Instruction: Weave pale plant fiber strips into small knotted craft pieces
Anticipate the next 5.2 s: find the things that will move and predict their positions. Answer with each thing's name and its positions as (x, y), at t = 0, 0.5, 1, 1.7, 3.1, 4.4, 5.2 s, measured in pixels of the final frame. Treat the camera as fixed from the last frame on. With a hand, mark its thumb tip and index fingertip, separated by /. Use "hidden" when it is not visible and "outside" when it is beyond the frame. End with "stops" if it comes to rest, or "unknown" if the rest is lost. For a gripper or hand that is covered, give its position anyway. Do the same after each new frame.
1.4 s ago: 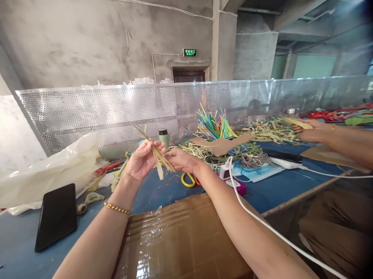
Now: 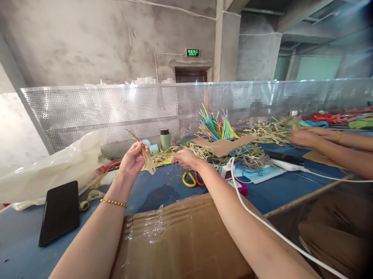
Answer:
bunch of pale plant fiber strips: (146, 154) (161, 161) (165, 166) (158, 166) (161, 155) (159, 153) (159, 151)
left hand: (144, 144)/(142, 146) (167, 152)/(166, 153) (172, 158)/(171, 157) (166, 159)/(164, 159) (162, 162)/(161, 165) (158, 155)/(159, 159) (158, 151)/(159, 155)
right hand: (174, 155)/(176, 163) (175, 158)/(171, 155) (170, 158)/(173, 160) (172, 158)/(169, 156) (170, 155)/(167, 158) (163, 157)/(165, 163) (160, 156)/(165, 163)

